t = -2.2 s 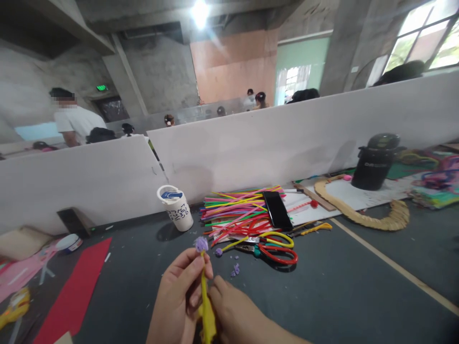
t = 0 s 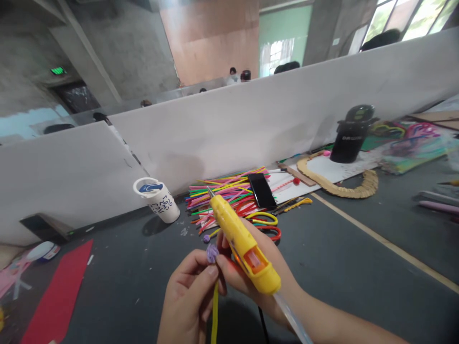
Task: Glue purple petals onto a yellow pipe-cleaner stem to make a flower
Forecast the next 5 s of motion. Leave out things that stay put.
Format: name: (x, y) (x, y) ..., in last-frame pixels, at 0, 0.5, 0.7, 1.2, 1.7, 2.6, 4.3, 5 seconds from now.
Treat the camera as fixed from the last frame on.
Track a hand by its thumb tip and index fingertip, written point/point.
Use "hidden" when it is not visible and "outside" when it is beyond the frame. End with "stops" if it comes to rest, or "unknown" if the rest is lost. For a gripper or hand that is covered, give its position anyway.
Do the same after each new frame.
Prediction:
purple flower on yellow pipe-cleaner stem: (212, 255) (213, 253) (212, 252) (199, 250) (213, 257) (212, 259) (180, 247) (211, 258)
yellow hot glue gun: (242, 244) (238, 253) (238, 251) (255, 231) (250, 242) (251, 248) hidden (237, 238)
left hand: (226, 259)/(217, 270) (228, 259)/(220, 267) (225, 258)/(220, 266) (209, 254)/(205, 263) (228, 264)/(220, 267) (226, 266)/(217, 264) (189, 250)/(189, 264) (225, 261)/(219, 272)
right hand: (218, 258)/(227, 251) (218, 259)/(227, 256) (216, 257)/(223, 251) (225, 253)/(230, 241) (222, 259)/(224, 248) (222, 264)/(226, 252) unknown

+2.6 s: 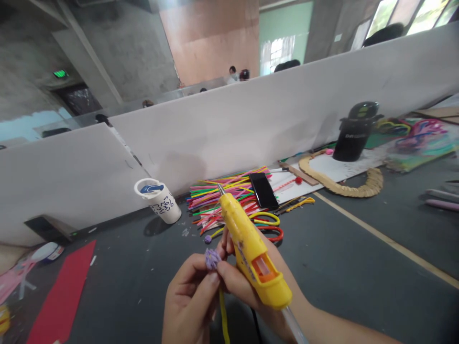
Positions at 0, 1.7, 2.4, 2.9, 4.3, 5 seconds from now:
purple flower on yellow pipe-cleaner stem: (212, 261) (180, 249) (212, 260) (210, 258) (188, 251) (176, 253)
yellow hot glue gun: (252, 250) hidden (238, 240) (233, 243) (261, 263) (252, 295)
left hand: (227, 269)/(218, 266) (189, 252)/(190, 266) (225, 263)/(220, 274) (226, 259)/(218, 272) (197, 254)/(195, 269) (186, 257)/(182, 263)

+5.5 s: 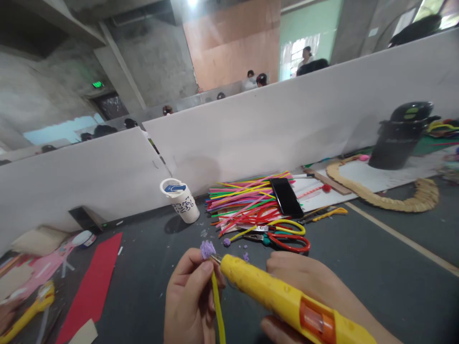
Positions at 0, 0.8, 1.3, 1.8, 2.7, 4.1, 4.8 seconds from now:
purple flower on yellow pipe-cleaner stem: (208, 251) (207, 250) (206, 250) (208, 251) (207, 250) (207, 250) (178, 239)
yellow hot glue gun: (288, 304) (289, 299) (288, 298) (291, 301) (291, 299) (287, 299) (226, 297)
left hand: (216, 254)/(212, 264) (214, 254)/(211, 265) (216, 256)/(210, 261) (215, 257)/(212, 260) (213, 255)/(211, 261) (214, 255)/(212, 261) (189, 244)/(187, 251)
right hand: (255, 307)/(280, 328) (265, 296)/(284, 316) (259, 297)/(271, 310) (268, 302)/(278, 321) (267, 297)/(276, 314) (272, 303)/(269, 306) (238, 313)/(230, 294)

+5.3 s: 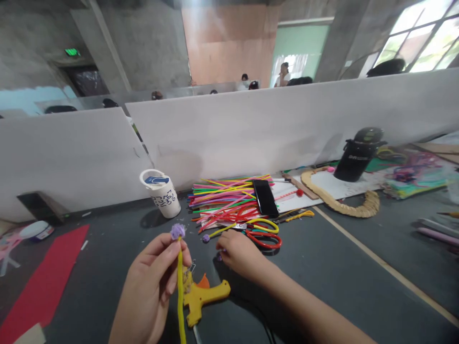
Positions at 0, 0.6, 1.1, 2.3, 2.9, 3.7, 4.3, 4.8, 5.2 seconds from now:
purple flower on yellow pipe-cleaner stem: (178, 233) (185, 233) (207, 241) (221, 253) stops
small purple petal: hidden hidden (224, 238) (228, 252) (233, 249) hidden hidden hidden hidden
left hand: (186, 238)/(185, 245) (192, 238)/(192, 246) (212, 245)/(215, 255) (226, 257)/(224, 268) (227, 259)/(222, 270) (224, 258)/(219, 269) (221, 258)/(218, 266) (223, 260)/(221, 269) (227, 259)/(224, 266)
right hand: (213, 260)/(212, 251) (209, 251)/(209, 242) (230, 240)/(224, 236) (228, 252)/(230, 262) (228, 250)/(226, 254) (227, 261)/(221, 259) (243, 255)/(229, 262) (233, 256)/(225, 258) (232, 257)/(223, 260)

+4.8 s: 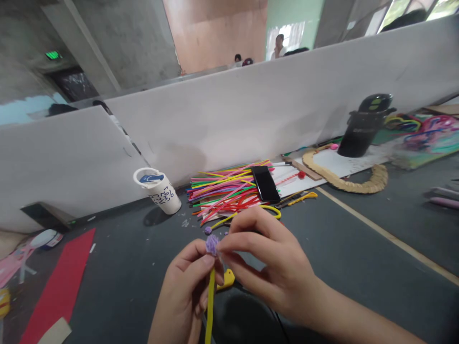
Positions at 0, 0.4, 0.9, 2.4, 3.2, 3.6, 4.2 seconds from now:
purple flower on yellow pipe-cleaner stem: (212, 247) (213, 246) (213, 246) (225, 284) (217, 250) stops
left hand: (219, 253)/(218, 262) (222, 252)/(220, 259) (222, 252)/(220, 261) (227, 279)/(231, 286) (222, 259)/(223, 270) (224, 249)/(226, 270) (223, 249)/(224, 265)
right hand: (226, 249)/(217, 252) (225, 250)/(217, 254) (223, 249)/(218, 258) (239, 284)/(220, 282) (221, 252)/(218, 248) (219, 251)/(219, 246) (219, 254)/(215, 248)

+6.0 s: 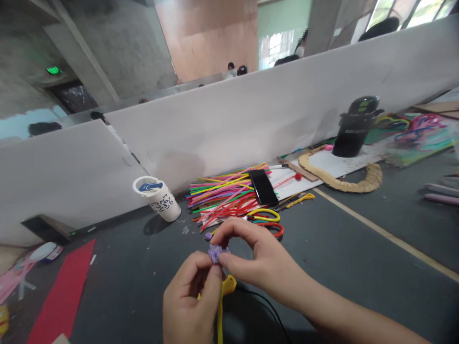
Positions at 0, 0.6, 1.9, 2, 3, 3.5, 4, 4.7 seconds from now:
purple flower on yellow pipe-cleaner stem: (216, 255) (203, 249) (213, 254) (213, 254) (175, 244) (190, 279) (145, 256) (166, 257)
yellow hot glue gun: (227, 287) (227, 287) (227, 287) (227, 287) (199, 300) (202, 309) (210, 307) (235, 299)
left hand: (226, 261)/(224, 274) (209, 254)/(205, 265) (219, 260)/(220, 270) (220, 258)/(220, 271) (180, 248)/(182, 251) (191, 278)/(191, 272) (158, 257)/(158, 270) (178, 261)/(170, 278)
right hand: (220, 257)/(215, 250) (228, 230)/(222, 248) (220, 257)/(224, 262) (221, 258)/(224, 262) (216, 302)/(206, 289) (208, 296)/(198, 286) unknown

